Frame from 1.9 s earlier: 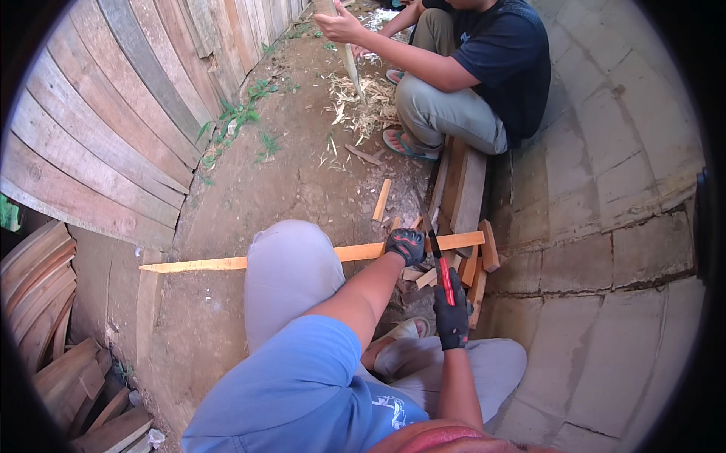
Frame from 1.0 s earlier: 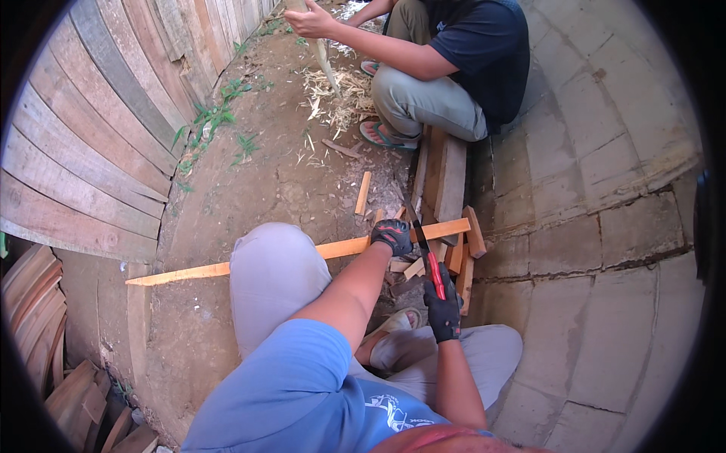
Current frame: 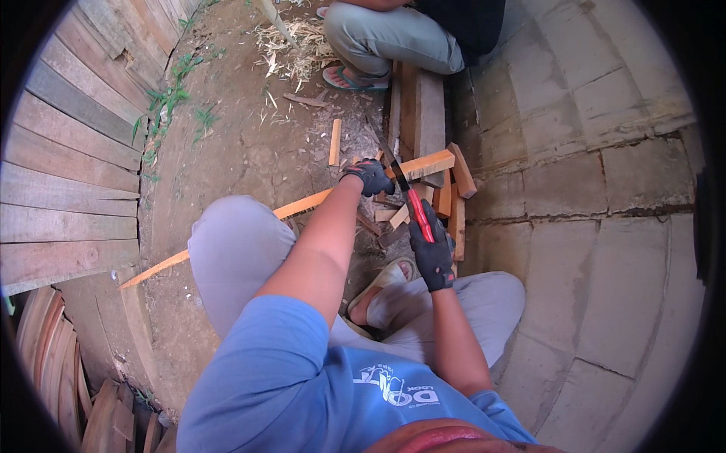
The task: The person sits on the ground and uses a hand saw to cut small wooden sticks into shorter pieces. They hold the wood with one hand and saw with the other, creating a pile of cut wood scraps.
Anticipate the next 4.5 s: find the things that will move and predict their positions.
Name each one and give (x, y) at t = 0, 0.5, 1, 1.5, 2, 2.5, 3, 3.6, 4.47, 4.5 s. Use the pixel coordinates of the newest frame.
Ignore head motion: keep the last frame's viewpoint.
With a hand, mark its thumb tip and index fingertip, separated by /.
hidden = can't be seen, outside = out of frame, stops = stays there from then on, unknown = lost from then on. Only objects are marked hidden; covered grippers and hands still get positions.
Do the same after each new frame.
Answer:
red-handled hand saw: (407, 189) (402, 168) (397, 166) (389, 159) (393, 161) (399, 164) (405, 160) (434, 225) (431, 220) (428, 217)
long pointed wooden stick: (301, 206) (300, 212) (302, 212) (298, 213) (298, 212) (300, 204) (320, 200) (348, 195) (321, 205) (314, 207)
left hand: (391, 192)/(379, 188) (390, 187)/(382, 180) (388, 184)/(383, 181) (390, 184)/(384, 181) (391, 185)/(379, 180) (391, 191)/(380, 188) (395, 193)/(383, 181) (396, 187)/(393, 180) (393, 187)/(386, 180) (393, 187)/(386, 180)
right hand: (414, 225)/(423, 203) (415, 184)/(424, 167) (403, 181)/(412, 166) (392, 175)/(399, 160) (405, 181)/(407, 168) (409, 194)/(412, 176) (412, 188)/(417, 174) (460, 273)/(474, 245) (454, 254)/(462, 232) (451, 251)/(459, 230)

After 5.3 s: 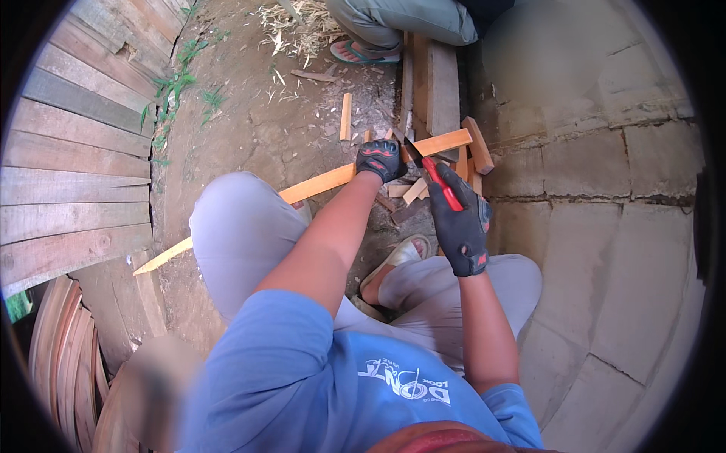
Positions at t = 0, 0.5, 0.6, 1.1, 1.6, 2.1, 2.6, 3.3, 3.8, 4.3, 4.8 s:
red-handled hand saw: (427, 164) (413, 150) (409, 152) (417, 155) (416, 160) (420, 155) (414, 144) (457, 219) (456, 235) (466, 225) (471, 227)
long pointed wooden stick: (311, 187) (308, 187) (306, 188) (308, 189) (308, 185) (310, 182) (309, 179) (312, 169) (320, 180) stops
left hand: (402, 162)/(393, 151) (406, 162)/(394, 152) (406, 160)/(393, 152) (401, 156)/(395, 153) (402, 161)/(392, 150) (406, 160)/(393, 157) (401, 150)/(392, 142) (400, 146)/(390, 136) (402, 157)/(393, 149) stops
right hand: (435, 188)/(441, 171) (424, 176)/(429, 160) (413, 179)/(418, 160) (435, 178)/(439, 163) (436, 191)/(440, 172) (435, 184)/(438, 167) (432, 169)/(432, 152) (482, 269)/(486, 245) (477, 287)/(481, 262) (488, 274)/(494, 249) (494, 277)/(497, 254)

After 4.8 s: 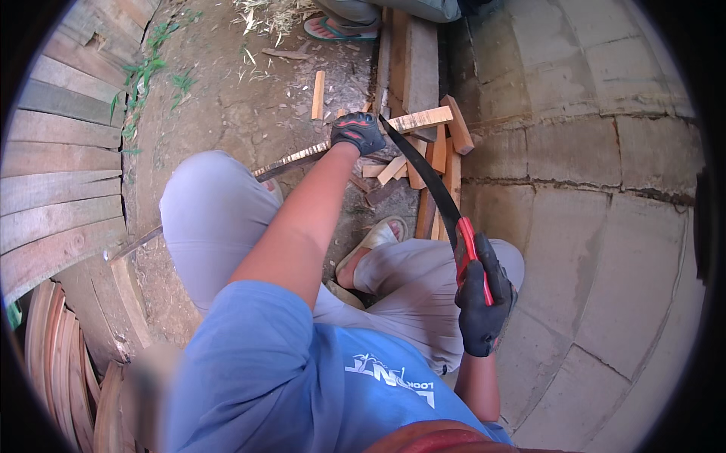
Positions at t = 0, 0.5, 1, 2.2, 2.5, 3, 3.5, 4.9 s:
red-handled hand saw: (450, 213) (436, 226) (441, 226) (464, 195) (415, 165) (404, 136) (405, 156) (432, 225)
right hand: (474, 266)/(478, 242) (455, 279)/(459, 257) (451, 275)/(456, 253) (488, 256)/(494, 226) (437, 202)/(439, 179) (431, 157)/(433, 141) (420, 195)/(425, 173) (447, 272)/(454, 244)

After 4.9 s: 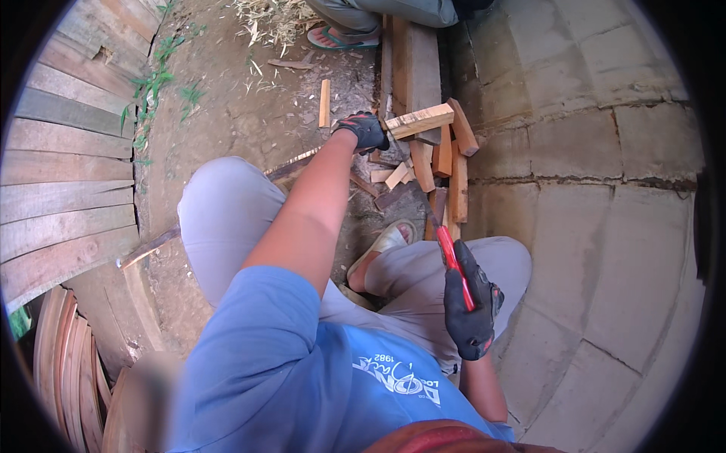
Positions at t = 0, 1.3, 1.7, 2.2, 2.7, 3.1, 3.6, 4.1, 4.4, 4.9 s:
red-handled hand saw: (437, 224) (411, 159) (437, 209) (433, 196) (421, 166) (402, 144) (400, 130) (398, 130) (400, 133) (432, 194)
left hand: (384, 147)/(372, 144) (383, 138)/(375, 126) (385, 149)/(376, 136) stops
right hand: (453, 271)/(459, 243) (428, 192)/(431, 171) (456, 255)/(459, 232) (454, 233)/(458, 208) (437, 194)/(438, 173) (417, 168)/(419, 150) (413, 155)/(415, 142) (413, 154)/(414, 141) (413, 163)/(415, 144) (451, 236)/(455, 208)

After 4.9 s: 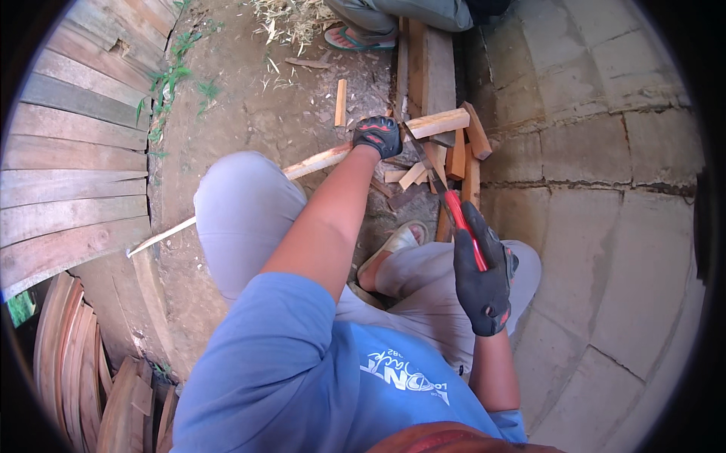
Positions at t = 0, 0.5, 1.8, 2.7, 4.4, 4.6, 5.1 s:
red-handled hand saw: (445, 193) (426, 151) (414, 136) (410, 121) (448, 210) (415, 137) (409, 138)
long pointed wooden stick: (309, 165) (311, 166) (305, 161) (303, 152) (306, 166) stops
left hand: (393, 140)/(387, 132) (393, 137)/(387, 129) (389, 134)/(382, 128) (389, 127)/(380, 119) (390, 143)/(382, 135) (394, 144)/(384, 141) (395, 144)/(383, 135)
right hand: (462, 235)/(467, 207) (445, 180)/(446, 161) (430, 165)/(430, 148) (424, 143)/(427, 125) (465, 242)/(468, 216) (432, 173)/(434, 150) (421, 167)/(424, 148)

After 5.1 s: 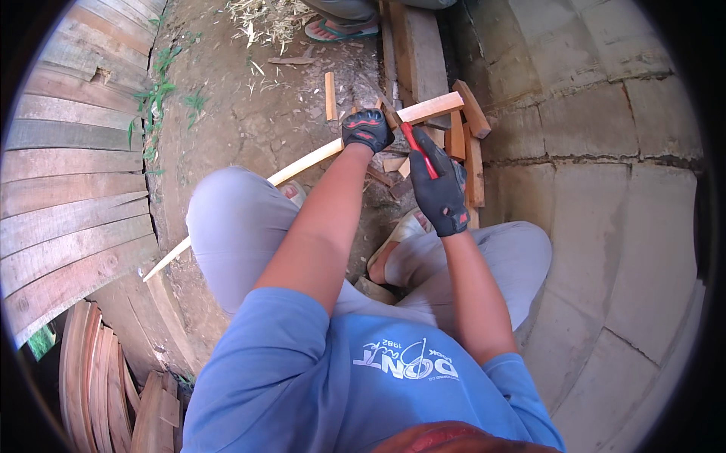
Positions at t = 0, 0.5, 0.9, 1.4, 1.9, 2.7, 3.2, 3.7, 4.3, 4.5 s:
red-handled hand saw: (403, 126) (397, 123) (395, 141) (395, 137) (384, 143) (544, 117) (515, 128) (517, 123) (511, 121) (514, 129)
long pointed wooden stick: (303, 163) (298, 170) (295, 179) (269, 190) (297, 171) (291, 168) (265, 176) (250, 190) (271, 183) (302, 188)
left hand: (391, 131)/(378, 123) (386, 135)/(369, 128) (379, 141)/(367, 139) (373, 148)/(358, 141) (362, 145)/(348, 136) (362, 142)/(352, 131) (360, 132)/(343, 104) (346, 162)/(331, 143) (348, 145)/(339, 131) (374, 172)/(359, 156)
right hand: (418, 155)/(419, 135) (410, 144)/(410, 127) (412, 178)/(410, 147) (407, 175)/(408, 142) (391, 191)/(389, 170) (548, 171)/(565, 144) (517, 145)/(523, 131) stops

